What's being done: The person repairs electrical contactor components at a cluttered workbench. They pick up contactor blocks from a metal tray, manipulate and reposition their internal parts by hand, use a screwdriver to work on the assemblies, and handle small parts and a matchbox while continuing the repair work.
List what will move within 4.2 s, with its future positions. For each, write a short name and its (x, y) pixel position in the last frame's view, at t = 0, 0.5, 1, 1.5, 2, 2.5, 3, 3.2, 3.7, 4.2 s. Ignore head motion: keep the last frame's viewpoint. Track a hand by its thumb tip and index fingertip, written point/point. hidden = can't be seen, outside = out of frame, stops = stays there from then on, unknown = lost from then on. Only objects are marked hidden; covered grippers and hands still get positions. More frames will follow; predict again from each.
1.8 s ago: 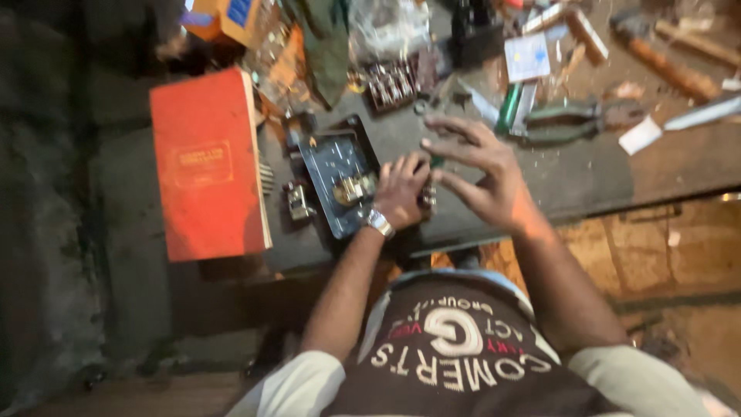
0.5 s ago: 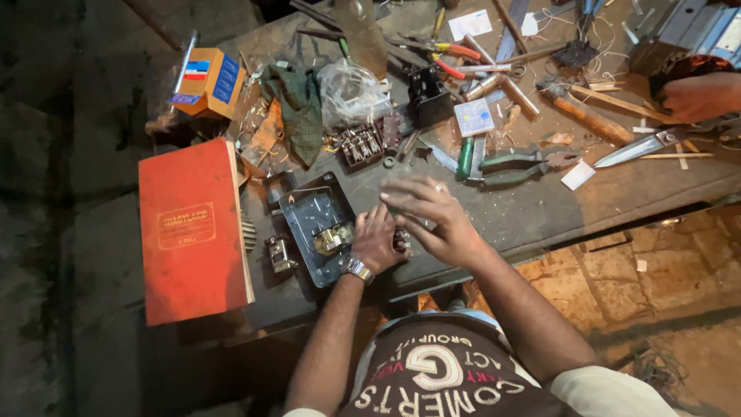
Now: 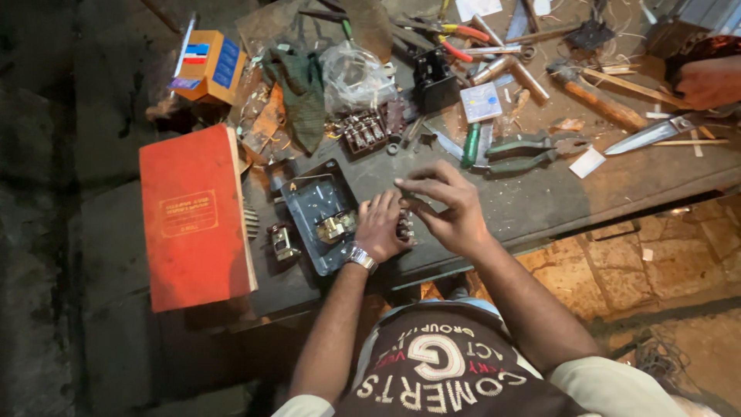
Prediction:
small brown contactor terminal block: (403, 226) (400, 225) (405, 223) (404, 226) (404, 227) (403, 228) (404, 231) (404, 234) (413, 226) (417, 214)
left hand: (414, 244)/(399, 195) (412, 244)/(396, 196) (413, 246)/(402, 196) (415, 248)/(408, 199) (415, 248)/(408, 201) (414, 247)/(410, 218) (414, 247)/(410, 219) (415, 245)/(415, 217) (421, 243)/(417, 210) (429, 238)/(427, 197)
right hand: (406, 203)/(397, 177) (407, 207)/(392, 181) (413, 198)/(402, 167) (415, 204)/(403, 175) (413, 209)/(394, 184) (414, 213)/(389, 195) (410, 215)/(390, 200) (404, 225)/(385, 204) (406, 222)/(400, 198) (423, 201)/(411, 182)

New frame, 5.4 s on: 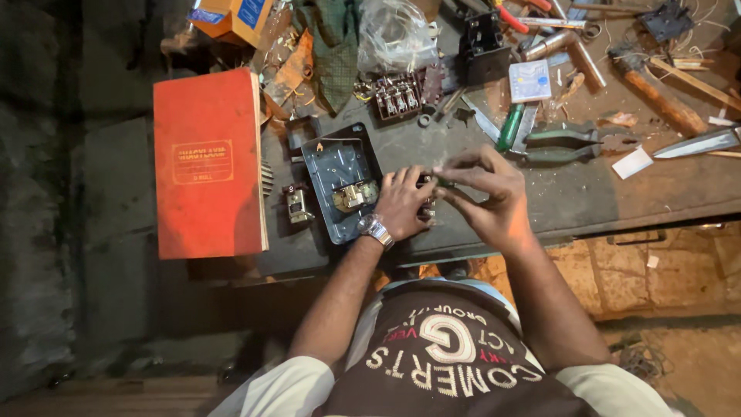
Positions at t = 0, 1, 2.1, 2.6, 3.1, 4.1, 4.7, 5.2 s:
left hand: (432, 227)/(434, 183) (431, 226)/(439, 183) (431, 226)/(431, 196) (428, 226)/(428, 199) (429, 226)/(430, 197) (428, 226)/(432, 193) stops
right hand: (441, 192)/(436, 162) (445, 191)/(441, 165) (426, 200)/(423, 173) (431, 197)/(419, 169) (435, 197)/(427, 172) (443, 196)/(431, 165) (433, 201)/(422, 170) (429, 200)/(424, 171)

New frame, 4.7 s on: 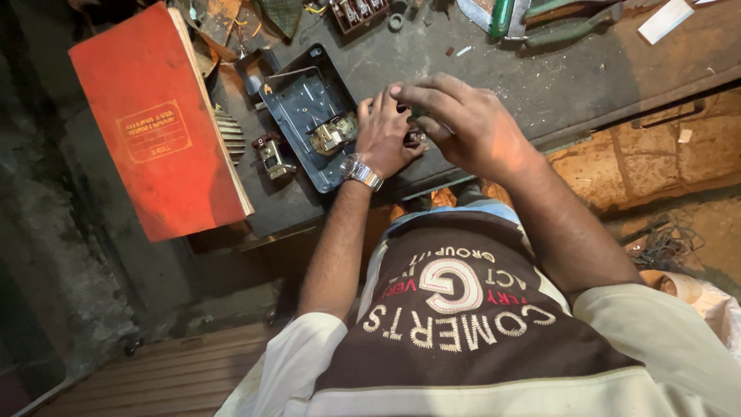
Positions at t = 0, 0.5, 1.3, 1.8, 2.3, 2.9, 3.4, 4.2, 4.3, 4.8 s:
left hand: (426, 148)/(416, 111) (425, 149)/(420, 109) (424, 149)/(422, 101) (423, 150)/(423, 102) (423, 151)/(421, 102) (425, 141)/(423, 97) (424, 143)/(421, 103) (422, 139)/(420, 97) (421, 140)/(417, 101) (429, 145)/(421, 109)
right hand: (418, 122)/(397, 89) (413, 123)/(399, 90) (412, 123)/(403, 85) (418, 118)/(408, 78) (419, 117)/(409, 78) (423, 146)/(402, 118) (416, 144)/(395, 120) (406, 152)/(391, 119) (407, 146)/(393, 108) (434, 136)/(414, 105)

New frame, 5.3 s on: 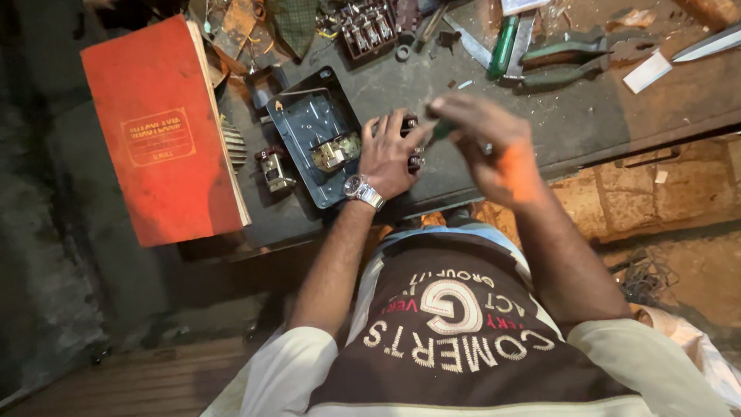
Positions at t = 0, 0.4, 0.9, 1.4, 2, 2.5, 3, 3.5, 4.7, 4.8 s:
green-handled screwdriver: (435, 134) (453, 148) (450, 144) (446, 137) (456, 95) (443, 103) (427, 150) (432, 127) (657, 134) (655, 120)
blue and white matchbox: (523, 5) (523, 5) (523, 5) (523, 5) (523, 5) (523, 5) (523, 5) (523, 5) (509, 15) (490, 67)
small brown contactor terminal block: (412, 146) (412, 149) (412, 150) (407, 149) (408, 145) (402, 142) stops
left hand: (419, 171)/(432, 123) (417, 170)/(422, 105) (415, 171)/(418, 105) (416, 172)/(406, 107) (418, 171)/(409, 106) (413, 171)/(397, 97) (401, 172)/(381, 118) (400, 168)/(378, 117) (522, 52)/outside (506, 92)/(471, 37)
right hand: (461, 132)/(440, 105) (449, 161)/(446, 141) (443, 158)/(447, 138) (450, 146)/(446, 130) (459, 110)/(459, 83) (454, 114)/(447, 95) (436, 160)/(427, 146) (441, 133)/(433, 116) (671, 124)/(676, 107) (657, 113)/(664, 103)

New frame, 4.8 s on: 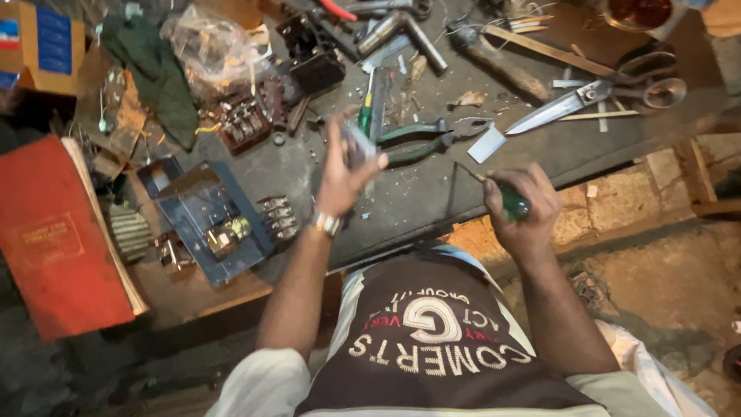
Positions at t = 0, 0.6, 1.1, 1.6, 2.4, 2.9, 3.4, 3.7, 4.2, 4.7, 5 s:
green-handled screwdriver: (493, 189) (498, 219) (442, 236) (442, 225) (430, 254) (435, 263) (439, 251) (434, 260) (430, 239) (428, 248) (406, 220)
blue and white matchbox: (358, 145) (369, 229) (366, 212) (373, 212) (376, 214) (370, 213) (367, 214) (368, 214) stops
left hand: (385, 160)/(349, 113) (397, 263)/(370, 202) (366, 212)/(362, 189) (371, 211)/(369, 189) (388, 216)/(373, 190) (385, 217)/(368, 193) (381, 219)/(367, 193) (385, 218)/(368, 194) (372, 211)/(368, 194) (370, 212)/(359, 173) (375, 208)/(359, 174)
right hand: (493, 182)/(498, 174) (444, 195)/(445, 192) (390, 217)/(390, 210) (391, 206)/(390, 200) (380, 232)/(383, 219) (384, 251)/(385, 236) (386, 239)/(387, 232) (384, 246)/(386, 236) (381, 219)/(384, 209) (387, 201)/(385, 193) (373, 200)/(380, 192)

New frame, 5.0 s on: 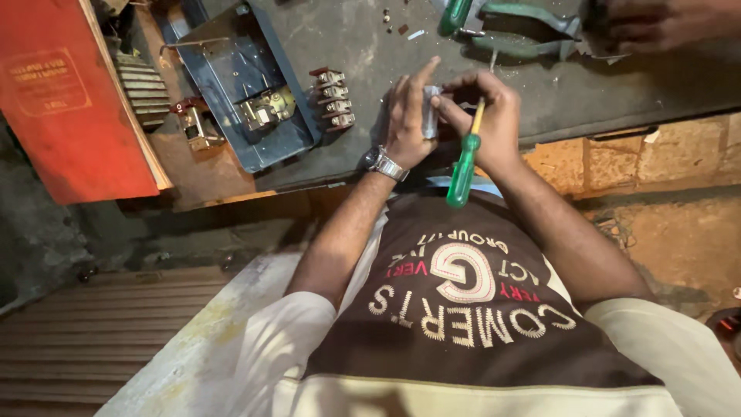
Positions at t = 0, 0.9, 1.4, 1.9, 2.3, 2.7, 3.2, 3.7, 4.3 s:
green-handled screwdriver: (475, 130) (499, 149) (489, 140) (485, 129) (484, 153) (481, 155) (478, 154) (466, 156) (472, 163)
blue and white matchbox: (431, 112) (442, 112) (461, 122) (451, 121) (448, 107) (446, 116) (435, 112) (449, 120) (445, 114)
left hand: (434, 110)/(430, 60) (444, 119)/(452, 87) (463, 117)/(471, 87) (459, 128)/(461, 97) (464, 142)/(457, 90) (459, 130)/(455, 88) (450, 122)/(443, 86) (458, 128)/(451, 98) (446, 115)/(448, 87)
right hand: (439, 99)/(450, 89) (471, 106)/(485, 107) (475, 112)/(491, 105) (468, 105)/(486, 114) (444, 125)/(450, 115) (449, 124)/(454, 124) (441, 126)/(444, 123) (448, 138)/(459, 135) (447, 136)/(451, 140)

